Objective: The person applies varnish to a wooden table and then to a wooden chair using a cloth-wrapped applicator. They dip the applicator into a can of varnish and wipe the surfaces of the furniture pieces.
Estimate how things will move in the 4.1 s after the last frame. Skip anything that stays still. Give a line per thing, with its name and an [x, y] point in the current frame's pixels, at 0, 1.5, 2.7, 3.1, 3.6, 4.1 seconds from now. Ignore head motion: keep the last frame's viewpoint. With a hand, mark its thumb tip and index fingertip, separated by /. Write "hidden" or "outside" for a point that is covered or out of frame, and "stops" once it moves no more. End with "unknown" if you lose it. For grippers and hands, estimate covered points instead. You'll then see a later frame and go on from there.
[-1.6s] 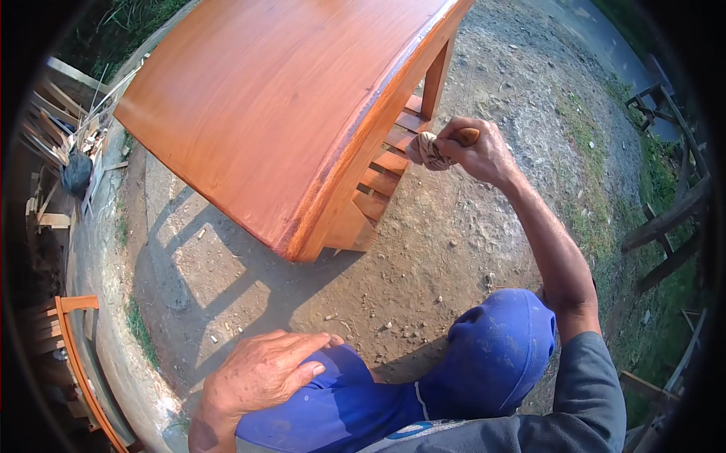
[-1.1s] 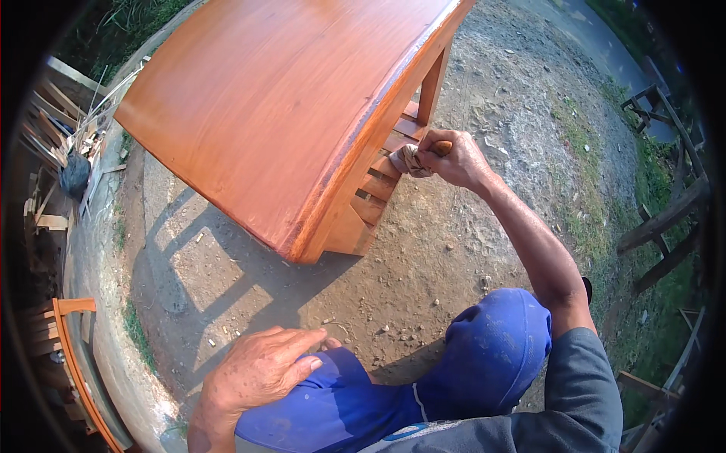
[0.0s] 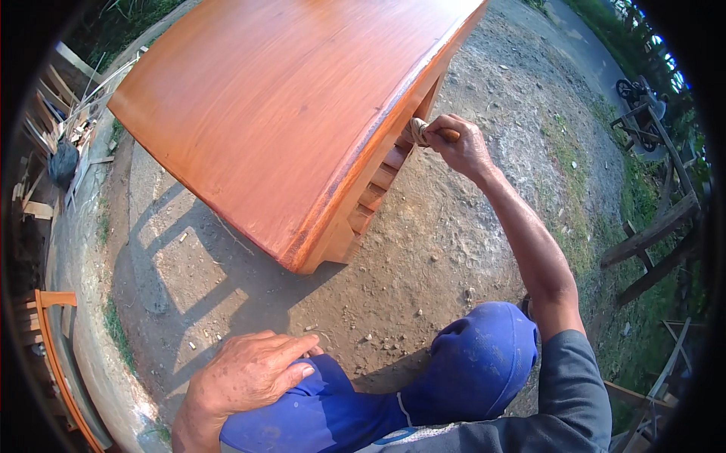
cloth-wrapped varnish applicator: [423, 133] [389, 223] [574, 314] [563, 403] [569, 380] [574, 379]
left hand: [310, 375]/[314, 343] [308, 347]/[308, 324] [349, 396]/[339, 387] [474, 359]/[467, 359] [526, 312]/[518, 301] [529, 305]/[519, 293]
right hand: [430, 137]/[431, 132] [402, 217]/[402, 218] [602, 332]/[596, 330] [573, 416]/[567, 418] [572, 399]/[574, 397] [579, 397]/[579, 395]

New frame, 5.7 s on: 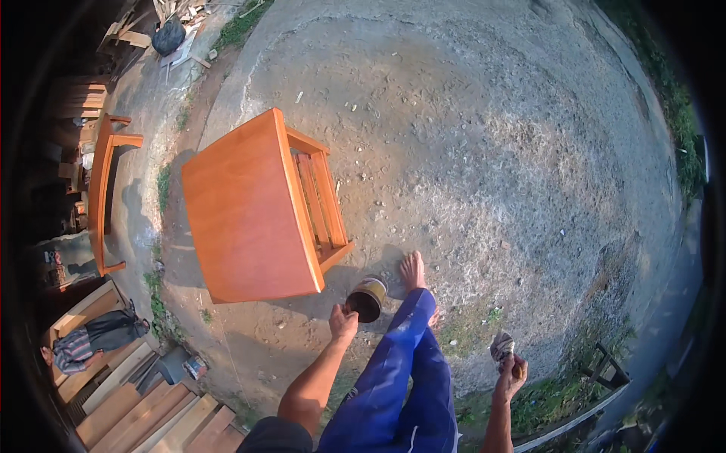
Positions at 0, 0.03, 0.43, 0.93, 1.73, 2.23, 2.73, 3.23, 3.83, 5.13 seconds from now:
cloth-wrapped varnish applicator: [505, 351] [508, 344] [500, 256] [463, 164] [412, 133] [408, 142] [410, 138] [421, 126] [435, 112] [348, 119]
open varnish can: [366, 300] [367, 301] [375, 302] [402, 220] [407, 149] [406, 152] [406, 151] [404, 154] [408, 150] [404, 156]
left hand: [353, 312]/[348, 309] [353, 314]/[347, 311] [368, 320]/[361, 319] [396, 239]/[391, 239] [396, 153]/[395, 156] [398, 150]/[398, 153] [397, 151]/[394, 156] [398, 149]/[395, 155] [392, 150]/[394, 152] [317, 217]/[313, 201]
right hand: [513, 357]/[511, 358] [515, 350]/[514, 352] [514, 262]/[514, 263] [474, 165]/[476, 164] [410, 125]/[414, 121] [405, 135]/[408, 131] [407, 128]/[411, 126] [418, 111]/[425, 110] [454, 97]/[450, 99] [355, 97]/[355, 104]

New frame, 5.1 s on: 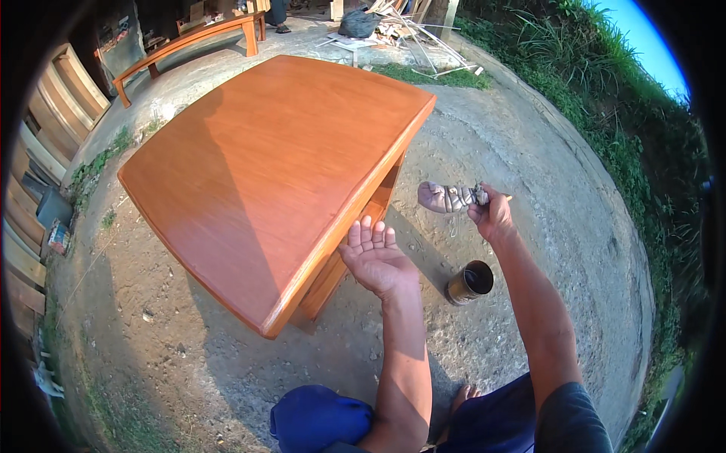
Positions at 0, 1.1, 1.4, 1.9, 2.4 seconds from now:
cloth-wrapped varnish applicator: [453, 198] [443, 189] [425, 201] [413, 200] [409, 194]
left hand: [335, 248]/[352, 226] [328, 310]/[331, 288] [323, 303]/[321, 281] [318, 295]/[319, 278] [310, 293]/[315, 273]
right hand: [481, 183]/[474, 190] [468, 171]/[465, 176] [443, 175]/[446, 182] [433, 172]/[436, 179] [431, 161]/[431, 170]

